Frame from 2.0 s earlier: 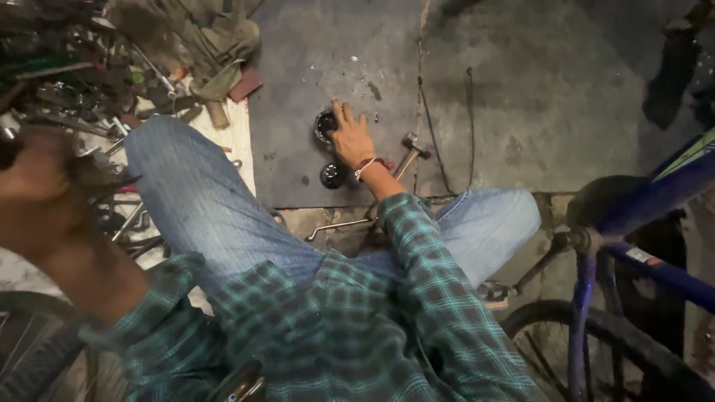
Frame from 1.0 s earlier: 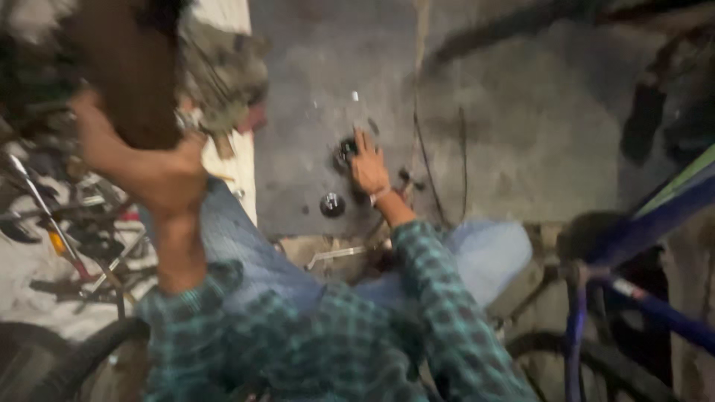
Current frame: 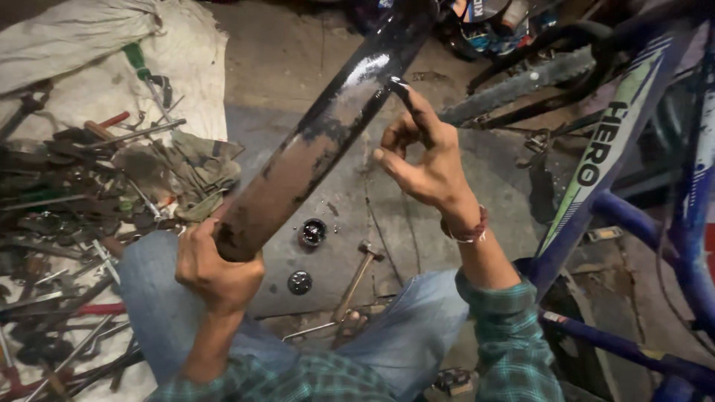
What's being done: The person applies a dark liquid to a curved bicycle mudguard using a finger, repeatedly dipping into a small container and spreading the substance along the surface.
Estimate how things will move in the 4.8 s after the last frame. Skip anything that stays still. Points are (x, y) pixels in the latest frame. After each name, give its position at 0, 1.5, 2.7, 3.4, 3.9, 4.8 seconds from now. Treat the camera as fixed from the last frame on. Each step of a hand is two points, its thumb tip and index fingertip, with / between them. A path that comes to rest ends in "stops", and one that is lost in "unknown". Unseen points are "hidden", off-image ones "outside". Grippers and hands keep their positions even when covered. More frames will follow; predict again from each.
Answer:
right hand: (379, 152)/(402, 78) (365, 168)/(357, 155) (387, 125)/(400, 50) (372, 146)/(368, 92) (376, 126)/(386, 77) (326, 225)/(289, 182)

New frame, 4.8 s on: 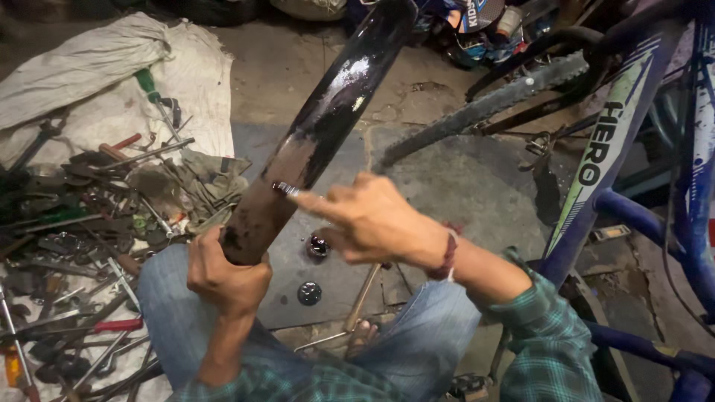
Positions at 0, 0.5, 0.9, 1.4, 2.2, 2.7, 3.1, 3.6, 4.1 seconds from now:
right hand: (329, 230)/(293, 189) (340, 216)/(306, 178) (334, 226)/(301, 193) (319, 220)/(305, 215) (318, 201)/(324, 205) (307, 250)/(278, 232) (337, 203)/(315, 163) (379, 136)/(378, 59) (365, 154)/(344, 93)

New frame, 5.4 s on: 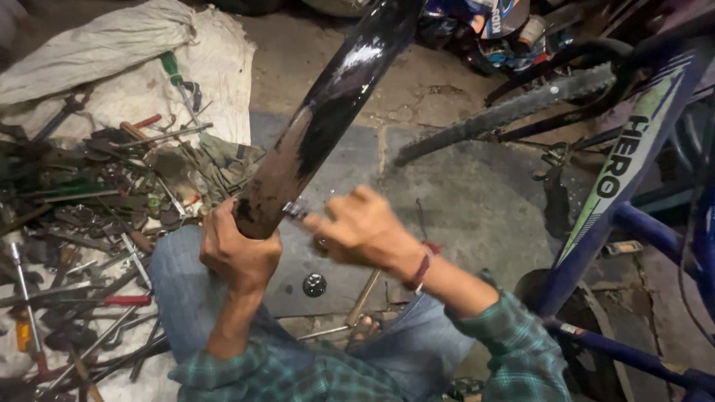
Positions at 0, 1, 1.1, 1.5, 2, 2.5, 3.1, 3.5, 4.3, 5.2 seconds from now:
curved black and rusty bicycle mudguard: (331, 106) (333, 107) (333, 105) (329, 102) (335, 103) (309, 120) (283, 151) (284, 155) (357, 125) (369, 132)
left hand: (261, 211)/(238, 199) (258, 215)/(238, 202) (259, 215)/(237, 203) (262, 216)/(236, 203) (267, 215)/(241, 200) (260, 212)/(237, 200) (259, 216)/(237, 199) (266, 218)/(244, 198) (287, 213)/(262, 198) (293, 214)/(273, 204)
right hand: (325, 227)/(310, 217) (374, 156)/(368, 123) (390, 137)/(393, 78) (364, 154)/(346, 108) (385, 130)/(379, 50) (370, 209)/(366, 178) (332, 250)/(326, 233) (335, 246)/(332, 234) (398, 205)/(397, 176) (402, 183)/(382, 117)

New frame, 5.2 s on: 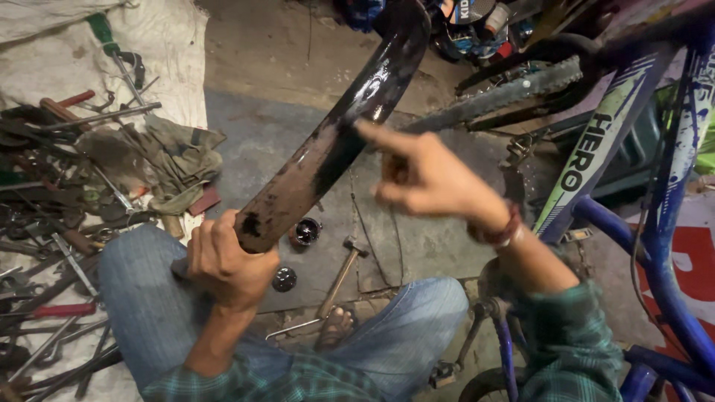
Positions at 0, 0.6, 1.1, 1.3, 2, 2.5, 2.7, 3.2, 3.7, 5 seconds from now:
left hand: (259, 221)/(236, 213) (262, 223)/(237, 213) (257, 225)/(236, 211) (255, 224)/(237, 209) (257, 224)/(237, 206) (262, 225)/(239, 208) (268, 218)/(243, 207) (275, 220)/(244, 207) (277, 220)/(246, 207) (282, 216)/(249, 202)
right hand: (379, 188)/(357, 118) (385, 171)/(373, 97) (383, 168)/(379, 90) (357, 223)/(330, 159) (342, 216)/(321, 188) (346, 209)/(321, 153) (334, 238)/(303, 198) (349, 216)/(324, 199) (354, 187)/(335, 149) (353, 211)/(334, 186)

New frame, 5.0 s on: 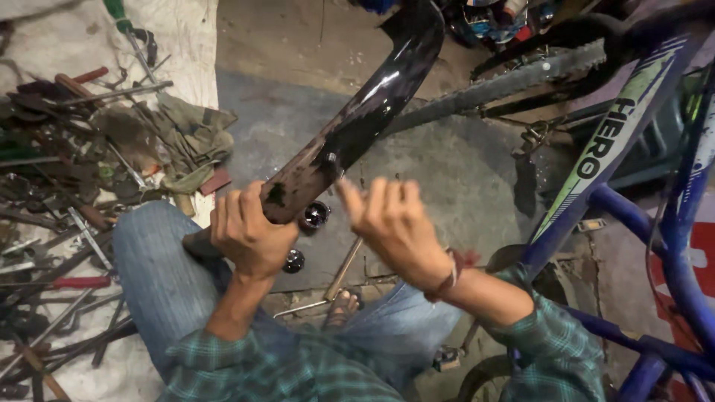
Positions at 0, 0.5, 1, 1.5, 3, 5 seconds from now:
curved black and rusty bicycle mudguard: (360, 121) (366, 114) (354, 119) (352, 114) (352, 141) (156, 120)
left hand: (292, 200)/(260, 185) (272, 204)/(257, 186) (272, 200)/(254, 184) (272, 199)/(254, 185) (287, 203)/(276, 188) (206, 119)/(169, 97)
right hand: (365, 198)/(346, 171) (408, 154)/(404, 91) (383, 168)/(373, 134) (344, 193)/(341, 166) (370, 170)/(328, 158) (314, 236)/(303, 224)

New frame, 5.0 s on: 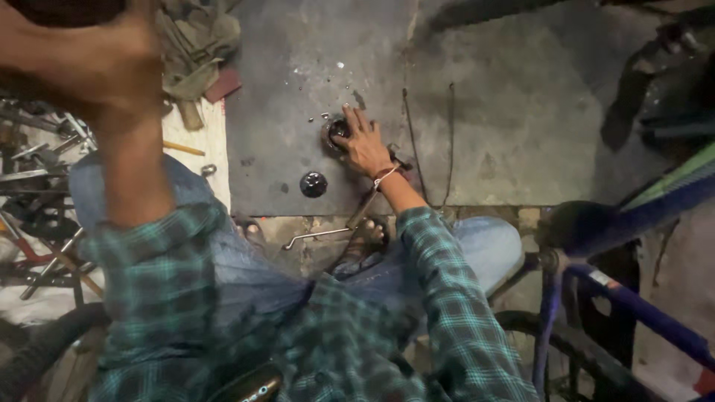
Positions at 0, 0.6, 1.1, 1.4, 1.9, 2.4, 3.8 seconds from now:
curved black and rusty bicycle mudguard: (73, 9) (216, 46) (262, 3) (278, 41) (304, 76) (316, 96) (316, 91)
left hand: (157, 7)/outside (174, 126)/(110, 130) (192, 156)/(107, 131) (189, 160)/(126, 123) (176, 128)/(155, 126) (190, 142)/(161, 140) (190, 138)/(165, 137)
right hand: (347, 157)/(336, 142) (344, 151)/(336, 145) (356, 142)/(350, 117) (381, 134)/(395, 83) (377, 75)/outside (416, 78)/outside (350, 195)/(329, 77)

